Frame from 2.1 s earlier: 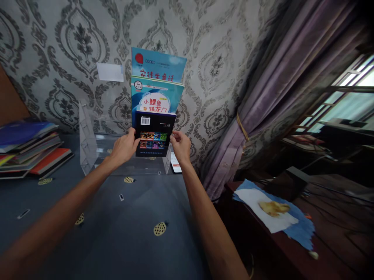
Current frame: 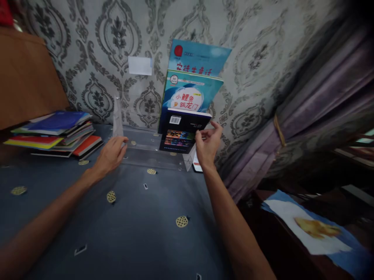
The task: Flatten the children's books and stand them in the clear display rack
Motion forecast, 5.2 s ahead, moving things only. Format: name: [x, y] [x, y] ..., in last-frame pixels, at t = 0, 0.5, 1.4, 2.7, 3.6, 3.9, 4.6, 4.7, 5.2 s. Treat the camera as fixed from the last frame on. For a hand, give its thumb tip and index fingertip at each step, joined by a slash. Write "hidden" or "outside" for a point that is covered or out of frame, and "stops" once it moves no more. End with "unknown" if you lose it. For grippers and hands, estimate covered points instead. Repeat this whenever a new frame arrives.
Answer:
dark blue booklet with circle design: [60, 121] [60, 119] [52, 169] [127, 208] [129, 206] [128, 208] [130, 207] [129, 208] [125, 213]
left hand: [127, 146]/[129, 143] [71, 132]/[64, 120] [95, 166]/[96, 169] [128, 202]/[133, 192] [129, 204]/[137, 192] [122, 198]/[126, 187] [117, 197]/[120, 187] [116, 194]/[118, 186] [111, 246]/[121, 229]
right hand: [198, 130]/[210, 122] [183, 147]/[195, 133] [157, 186]/[150, 181] [135, 226]/[129, 209] [131, 226]/[135, 196] [137, 216]/[142, 192] [152, 195]/[152, 195] [153, 194]/[153, 196] [152, 195]/[152, 191]

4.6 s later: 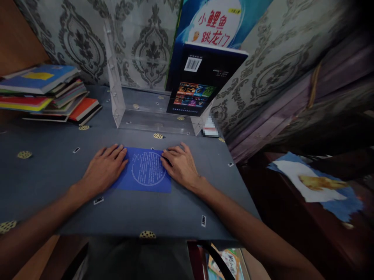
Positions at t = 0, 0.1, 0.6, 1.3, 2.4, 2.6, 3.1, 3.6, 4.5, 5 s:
dark blue booklet with circle design: [140, 169] [140, 169] [138, 170] [146, 173] [148, 171] stops
left hand: [126, 160]/[127, 152] [124, 158]/[125, 151] [127, 199]/[134, 186] [139, 147]/[139, 145] [143, 150]/[144, 144] [140, 148]/[142, 142] [138, 149]/[140, 148] [137, 150]/[141, 145] [137, 149]/[142, 143] [141, 150]/[148, 144]
right hand: [160, 158]/[160, 158] [161, 157]/[161, 159] [161, 158]/[160, 155] [165, 203]/[165, 199] [162, 157]/[162, 146] [163, 156]/[161, 146] [148, 158]/[143, 148] [160, 156]/[159, 145] [156, 158]/[153, 148] [171, 149]/[163, 141]

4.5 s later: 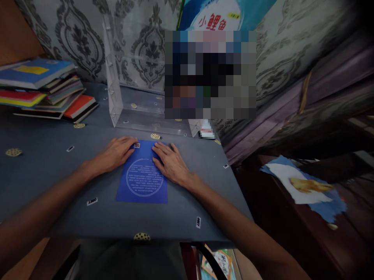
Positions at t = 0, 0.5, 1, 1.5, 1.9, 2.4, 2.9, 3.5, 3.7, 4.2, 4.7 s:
left hand: [134, 149]/[139, 143] [139, 150]/[145, 144] [149, 151]/[161, 148] [152, 164]/[166, 164] [149, 188]/[167, 193] [148, 192]/[167, 195] [122, 201]/[137, 197] [116, 215]/[125, 205] [117, 213]/[125, 204] [127, 168]/[130, 168] [133, 152]/[138, 145]
right hand: [153, 158]/[150, 148] [168, 149]/[160, 142] [169, 150]/[161, 139] [167, 151]/[160, 140] [161, 153]/[160, 144] [164, 174]/[160, 161] [149, 195]/[135, 189] [130, 188]/[114, 182] [130, 167]/[120, 160] [133, 156]/[127, 148] [155, 154]/[151, 146]

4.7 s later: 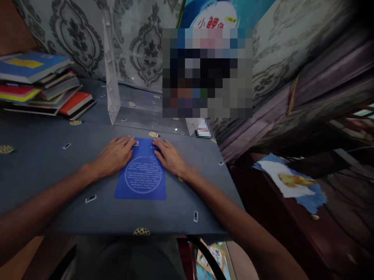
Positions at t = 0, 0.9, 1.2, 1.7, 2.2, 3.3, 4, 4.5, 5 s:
dark blue booklet with circle design: [143, 168] [144, 167] [142, 168] [144, 167] [145, 169] [168, 147] [203, 81] [201, 81] [198, 85]
left hand: [132, 151]/[136, 144] [152, 205]/[167, 203] [146, 172]/[152, 168] [145, 150]/[138, 140] [143, 140]/[136, 142] [156, 140]/[150, 142] [177, 82]/[174, 85] [175, 79]/[179, 78] [174, 85]/[176, 86]
right hand: [153, 152]/[149, 145] [157, 163]/[153, 150] [162, 198]/[154, 187] [123, 214]/[115, 199] unknown

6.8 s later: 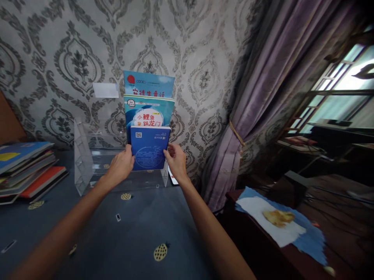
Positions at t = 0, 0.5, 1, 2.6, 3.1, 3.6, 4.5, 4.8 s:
light blue book with yellow patch: [15, 154] [15, 154] [15, 154] [15, 154] [15, 154] outside outside outside
left hand: [132, 156]/[132, 152] [133, 156]/[132, 152] [132, 156]/[131, 151] [129, 160]/[130, 152] [87, 176]/[94, 166] [15, 172]/[1, 167] outside outside/[13, 172]

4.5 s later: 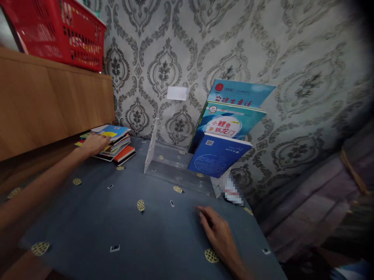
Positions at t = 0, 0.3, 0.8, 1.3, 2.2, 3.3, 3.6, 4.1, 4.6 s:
light blue book with yellow patch: [110, 134] [110, 140] [112, 159] [130, 206] [155, 216] [159, 227] [159, 228] [155, 224] [154, 222]
left hand: [111, 142]/[108, 143] [105, 151]/[115, 143] [114, 171]/[121, 163] [141, 203]/[140, 197] [144, 206]/[151, 199] [152, 190]/[153, 188] [149, 199]/[152, 194] [151, 197]/[154, 191] [154, 201]/[160, 196]
right hand: [200, 212]/[194, 211] [199, 212]/[194, 212] [199, 213]/[193, 213] [198, 215]/[191, 214] [141, 221]/[143, 201] [171, 227]/[167, 217] [150, 204]/[151, 191] [166, 205]/[167, 192] [177, 198]/[172, 189]

